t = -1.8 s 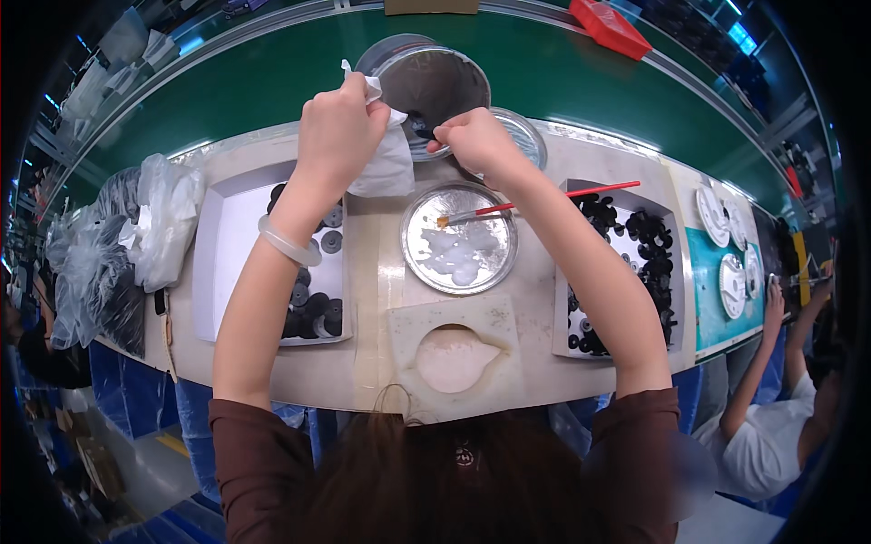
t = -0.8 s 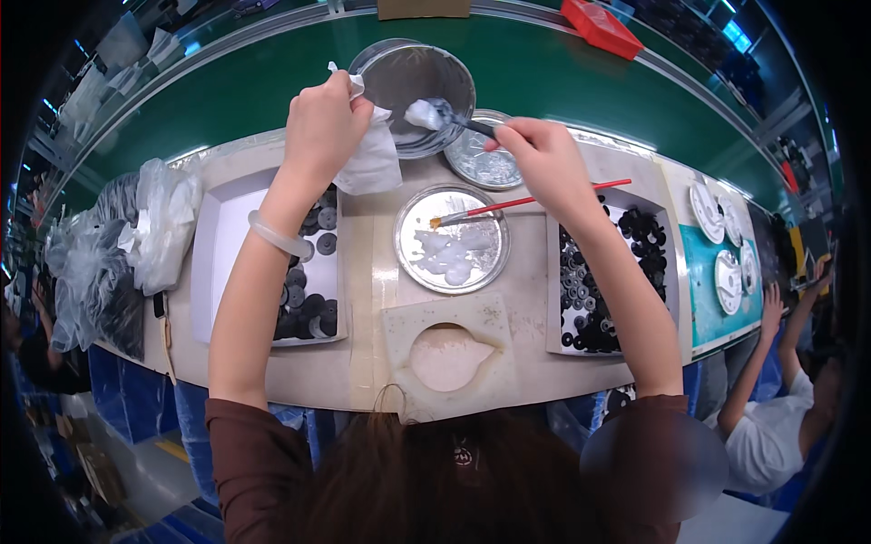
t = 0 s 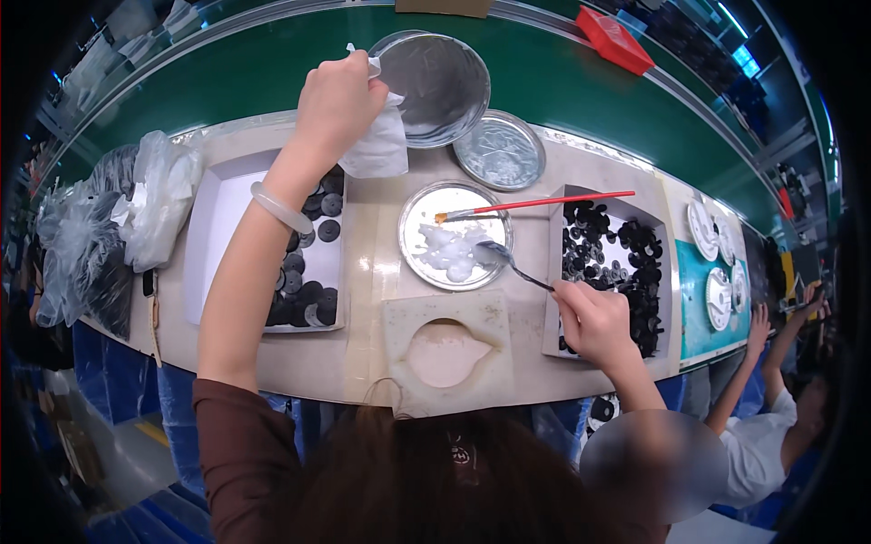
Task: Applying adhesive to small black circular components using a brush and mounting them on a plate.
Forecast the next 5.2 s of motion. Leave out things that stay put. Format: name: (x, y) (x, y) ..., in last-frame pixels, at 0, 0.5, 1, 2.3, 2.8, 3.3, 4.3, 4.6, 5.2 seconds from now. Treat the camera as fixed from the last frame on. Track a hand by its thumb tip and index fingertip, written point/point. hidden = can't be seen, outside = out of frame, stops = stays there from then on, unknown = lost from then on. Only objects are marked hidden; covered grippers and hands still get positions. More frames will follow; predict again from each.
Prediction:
metal spoon: (520, 272) (505, 266) (504, 263) (519, 248) (512, 244) (512, 249) (464, 202) (470, 190) (475, 205)
red-handled brush: (535, 203) (535, 203) (535, 203) (535, 203) (535, 203) (535, 203) (516, 196) (512, 195) (528, 202)
right hand: (562, 298)/(559, 292) (554, 294)/(549, 287) (561, 286)/(554, 277) (566, 264)/(566, 258) (568, 264)/(560, 256) (565, 266)/(558, 257) (531, 223)/(521, 217) (532, 205)/(527, 198) (528, 214)/(519, 205)

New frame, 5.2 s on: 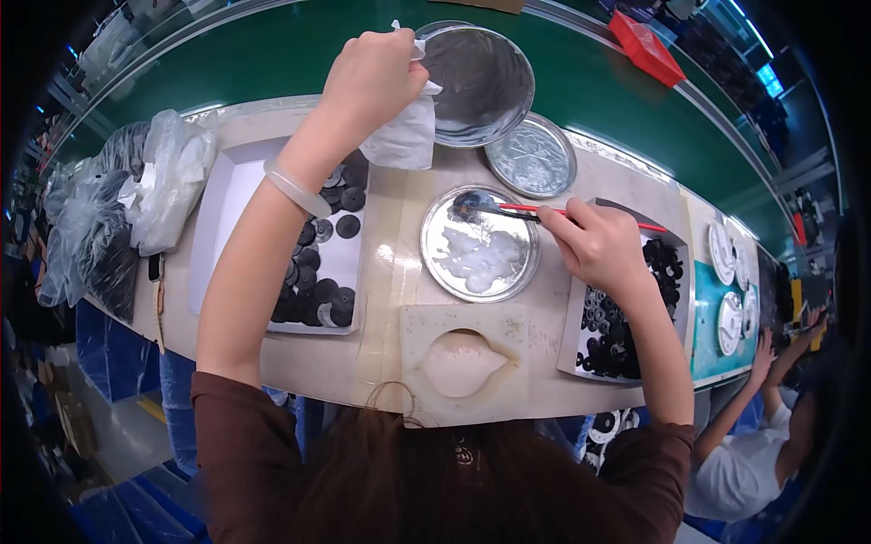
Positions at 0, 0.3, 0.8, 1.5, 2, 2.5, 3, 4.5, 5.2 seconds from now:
metal adhesive can: (472, 83) (473, 83) (473, 83) (474, 85) (473, 86) (476, 88) (476, 85) (621, 71) (661, 171)
white wiping cloth: (404, 132) (405, 132) (405, 132) (403, 131) (404, 133) (405, 133) (405, 128) (550, 67) (625, 163)
metal spoon: (504, 211) (512, 196) (511, 202) (545, 187) (522, 228) (516, 229) (522, 218) (618, 102) (674, 195)
right hand: (558, 225)/(550, 215) (565, 212)/(559, 199) (564, 216)/(556, 207) (588, 211)/(581, 216) (572, 249)/(564, 241) (574, 258)/(559, 248) (568, 248)/(564, 241) (725, 226)/(724, 224) (710, 210)/(706, 219)

